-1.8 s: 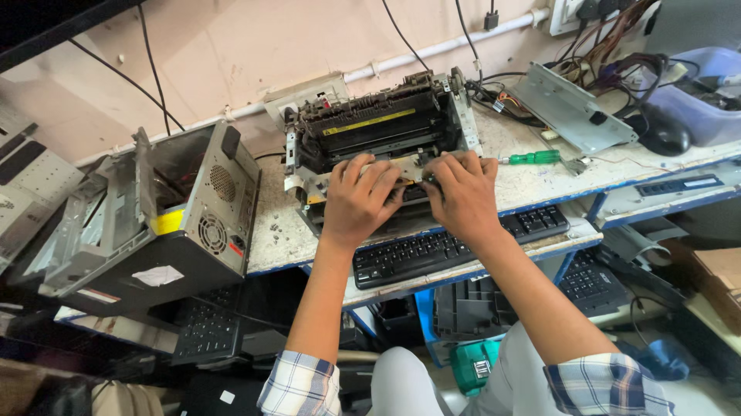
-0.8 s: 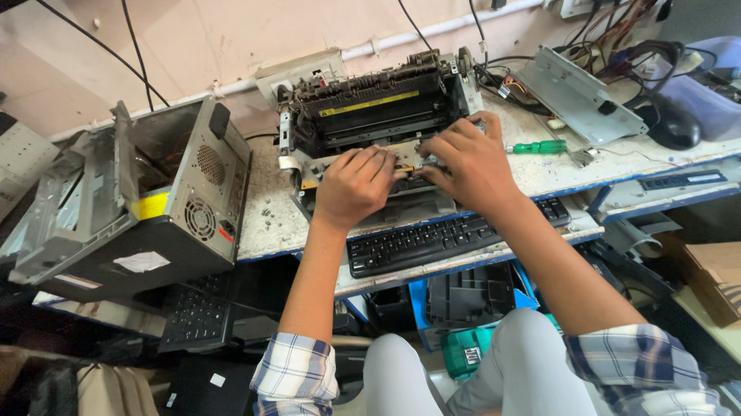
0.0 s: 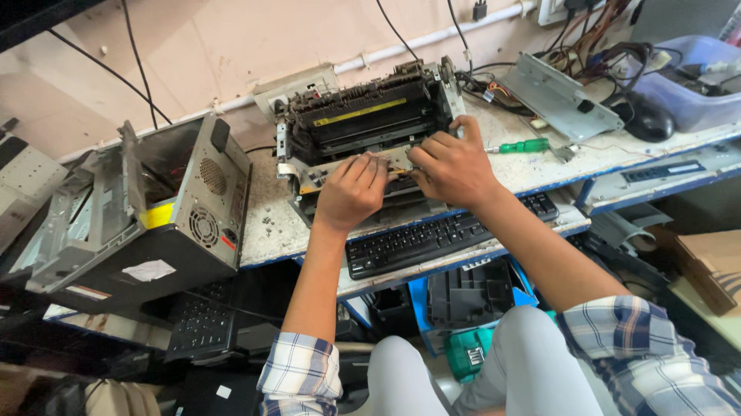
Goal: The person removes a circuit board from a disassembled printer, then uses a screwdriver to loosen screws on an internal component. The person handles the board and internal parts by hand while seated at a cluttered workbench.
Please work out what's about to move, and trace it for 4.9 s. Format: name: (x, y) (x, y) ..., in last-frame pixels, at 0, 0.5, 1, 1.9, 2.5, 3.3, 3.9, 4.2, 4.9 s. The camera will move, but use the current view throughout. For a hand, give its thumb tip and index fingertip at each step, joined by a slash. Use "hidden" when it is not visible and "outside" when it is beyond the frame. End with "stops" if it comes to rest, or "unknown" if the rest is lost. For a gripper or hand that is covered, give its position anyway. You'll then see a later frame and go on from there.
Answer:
tan rectangular circuit board: (358, 170) (358, 169) (351, 172) (348, 172) (347, 170) (345, 171) (343, 175) (340, 175) (345, 164)
left hand: (392, 175)/(381, 160) (392, 175)/(381, 159) (374, 201)/(362, 189) (395, 187)/(379, 181) (391, 187)/(380, 184) (388, 189)/(375, 185) (385, 187)/(379, 184) (381, 187)/(375, 182) (390, 192)/(375, 199)
right hand: (412, 173)/(418, 159) (413, 174)/(415, 158) (400, 188)/(395, 141) (387, 176)/(384, 149) (398, 186)/(383, 146) (399, 189)/(384, 148) (399, 191)/(381, 153) (396, 190)/(380, 152) (391, 183)/(384, 144)

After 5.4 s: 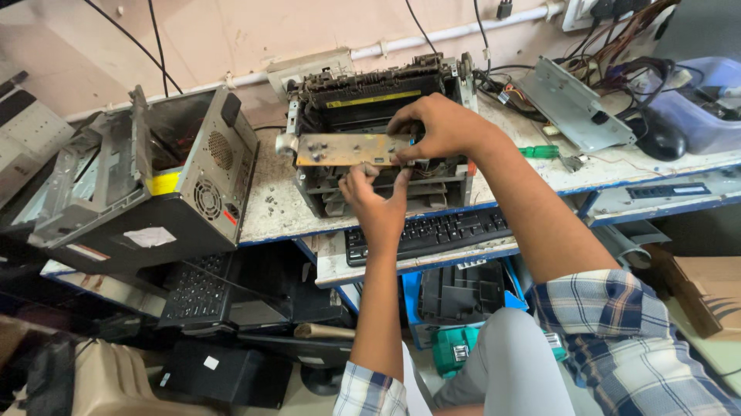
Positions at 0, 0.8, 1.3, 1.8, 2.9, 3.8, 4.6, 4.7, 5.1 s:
left hand: (408, 174)/(378, 175) (399, 175)/(379, 178) (395, 174)/(374, 176) (398, 175)/(374, 177) (403, 173)/(378, 172) (414, 170)/(379, 169) (367, 199)/(351, 194) (338, 202)/(330, 203) (393, 184)/(386, 172)
right hand: (400, 162)/(394, 133) (398, 157)/(400, 135) (407, 171)/(394, 132) (407, 168)/(396, 131) (412, 171)/(384, 138) stops

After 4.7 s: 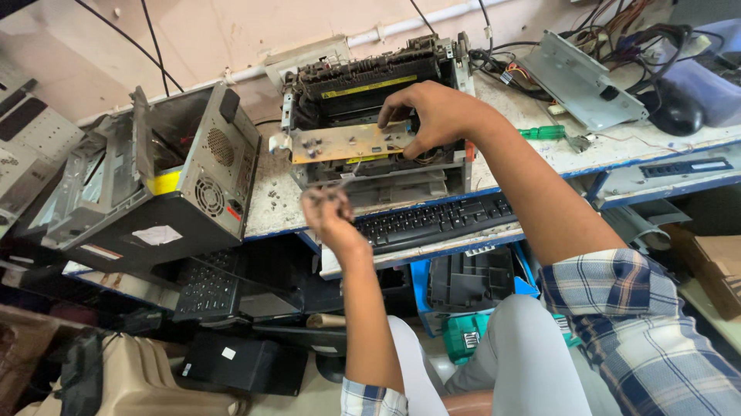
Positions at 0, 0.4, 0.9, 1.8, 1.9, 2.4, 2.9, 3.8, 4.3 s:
tan rectangular circuit board: (350, 142) (346, 144) (356, 152) (363, 146) (359, 145) (358, 143) (360, 144) stops
left hand: (334, 195)/(326, 197) (387, 175)/(378, 163) (379, 172)/(364, 136) (363, 177)/(355, 130) (361, 177)/(353, 131) (359, 171)/(353, 127) (356, 176)/(354, 127) (365, 175)/(360, 130) (363, 172)/(359, 127)
right hand: (411, 155)/(386, 125) (408, 158)/(386, 128) (409, 163)/(398, 138) (428, 168)/(430, 159) stops

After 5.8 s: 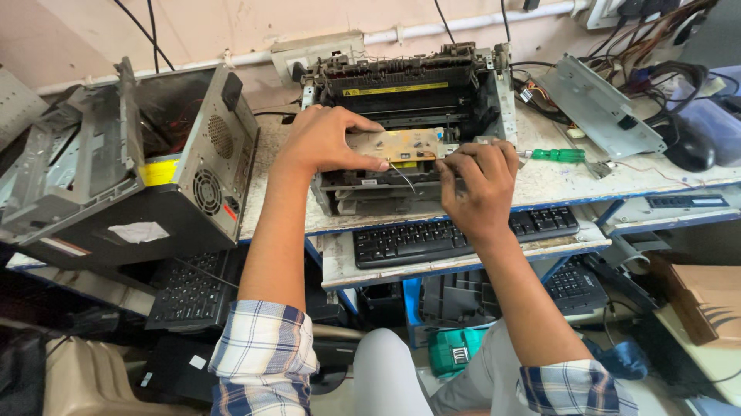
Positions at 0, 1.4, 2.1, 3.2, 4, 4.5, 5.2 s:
left hand: (382, 175)/(376, 133) (380, 175)/(374, 126) (380, 171)/(375, 125) (378, 173)/(375, 128) (384, 188)/(368, 142) (419, 188)/(391, 142) (421, 186)/(399, 146)
right hand: (441, 164)/(447, 163) (436, 166)/(444, 173) (440, 159)/(447, 157) (438, 152)/(438, 143) (435, 167)/(441, 158) (434, 158)/(437, 149) (432, 169)/(430, 158)

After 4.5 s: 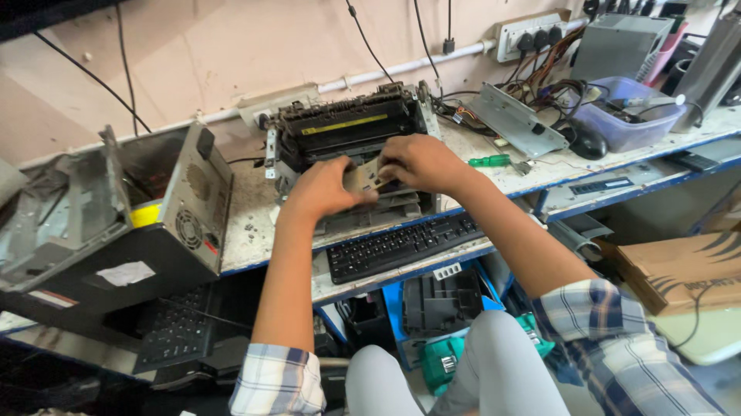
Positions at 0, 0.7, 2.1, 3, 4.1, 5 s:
tan rectangular circuit board: (347, 185) (341, 188) (351, 189) (335, 187) (335, 187) (366, 168)
left hand: (377, 201)/(350, 168) (379, 199)/(357, 171) (375, 203)/(355, 169) (501, 199)/(503, 220) (411, 240)/(401, 239) (397, 198)/(382, 155)
right hand: (385, 174)/(386, 167) (385, 183)/(382, 175) (405, 162)/(406, 142) (457, 173)/(461, 164) (453, 166)/(462, 164) (461, 163)/(466, 161)

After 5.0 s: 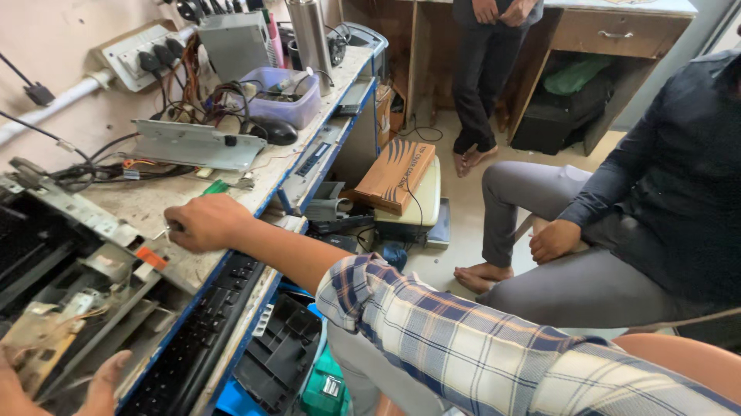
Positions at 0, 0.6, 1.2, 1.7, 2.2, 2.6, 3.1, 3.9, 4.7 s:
tan rectangular circuit board: (32, 352) (15, 415) (21, 406) (20, 407) (39, 401) (40, 400) (41, 397) (22, 413) (20, 405)
left hand: (126, 343)/(41, 320) (94, 391)/outside (105, 378)/outside (92, 390)/outside (105, 382)/outside (108, 384)/outside (108, 384)/outside (90, 386)/outside (94, 387)/outside
right hand: (177, 234)/(182, 227) (188, 250)/(191, 235) (180, 252)/(186, 241) (91, 212)/(107, 203) (80, 302)/(73, 258) (78, 275)/(76, 260) (67, 182)/(71, 182) (193, 196)/(186, 177) (278, 164)/(275, 157)

